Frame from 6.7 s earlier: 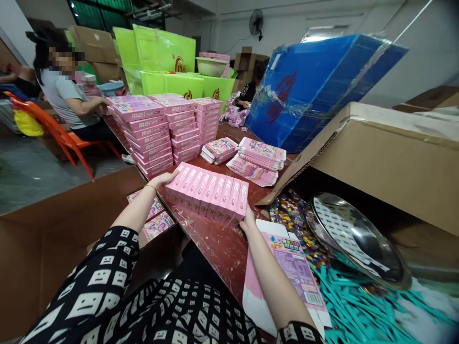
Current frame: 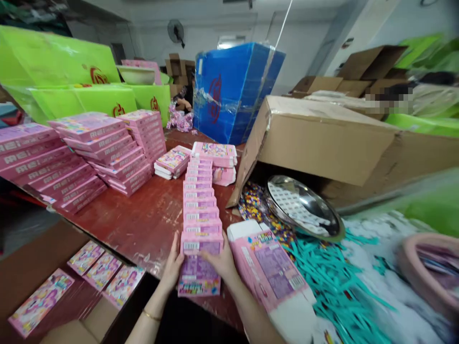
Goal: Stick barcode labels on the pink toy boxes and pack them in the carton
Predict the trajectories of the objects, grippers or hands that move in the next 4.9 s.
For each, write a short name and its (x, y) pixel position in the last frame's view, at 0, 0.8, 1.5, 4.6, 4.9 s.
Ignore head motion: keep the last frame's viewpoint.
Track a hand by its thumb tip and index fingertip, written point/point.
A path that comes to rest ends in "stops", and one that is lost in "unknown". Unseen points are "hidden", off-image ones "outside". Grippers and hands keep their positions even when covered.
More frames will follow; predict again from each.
white sheet of labels: hidden hidden hidden (242, 317) (230, 340)
right hand: (198, 252)/(217, 226) (351, 285)/(343, 278) (356, 330)/(348, 322) outside outside/(292, 323)

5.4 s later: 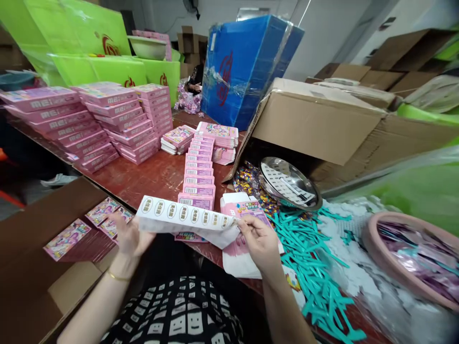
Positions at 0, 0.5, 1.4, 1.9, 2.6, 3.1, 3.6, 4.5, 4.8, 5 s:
white sheet of labels: (186, 219) (183, 217) (173, 206) (162, 207) (160, 204) (163, 205) (161, 209) (161, 202) stops
left hand: (120, 219)/(166, 208) (190, 217)/(187, 209) (178, 206)/(169, 199) (170, 205)/(154, 198) (167, 202)/(151, 195) (170, 203)/(156, 197) (146, 206)/(143, 196) (171, 200)/(168, 197) (166, 201)/(160, 196) (169, 201)/(163, 196)
right hand: (237, 223)/(236, 228) (208, 224)/(206, 230) (204, 219)/(201, 213) (199, 193)/(202, 178) (199, 184)/(202, 185) (205, 177)/(202, 175) (188, 213)/(192, 220) (186, 210)/(191, 207) (185, 205)/(187, 206) (183, 207)/(191, 208)

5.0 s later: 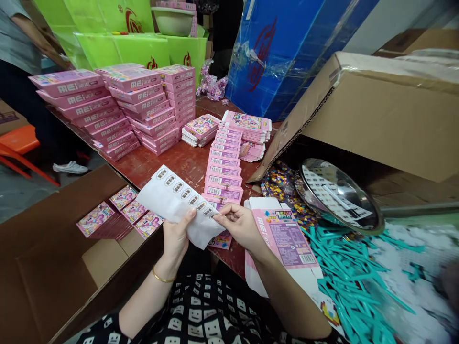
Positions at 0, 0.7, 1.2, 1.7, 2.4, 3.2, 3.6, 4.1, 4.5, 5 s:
white sheet of labels: (181, 205) (181, 206) (191, 213) (208, 231) (211, 231) (209, 244) (193, 255) (195, 246) (195, 243) (200, 217)
left hand: (195, 207)/(187, 198) (196, 205)/(186, 197) (177, 204)/(172, 196) (191, 215)/(187, 206) (193, 210)/(193, 210) (187, 212)/(189, 216) (173, 225)/(174, 233) (177, 220)/(178, 230) (178, 218)/(178, 228) (191, 209)/(192, 214)
right hand: (211, 216)/(219, 216) (219, 215)/(215, 217) (215, 204)/(224, 177) (234, 212)/(228, 185) (236, 210)/(238, 188) (232, 215)/(237, 194) (227, 173)/(231, 155) (229, 161)/(231, 163) (222, 167)/(226, 164) (217, 217)/(220, 212)

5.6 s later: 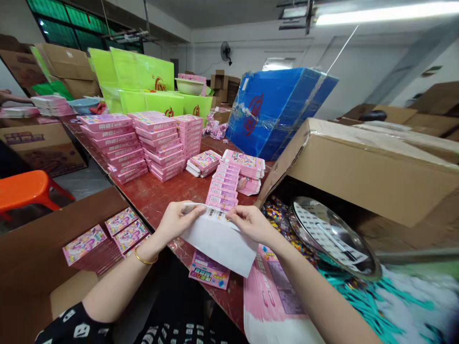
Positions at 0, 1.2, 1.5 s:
right hand: (226, 213)/(230, 224) (240, 208)/(235, 211) (227, 214)/(225, 199)

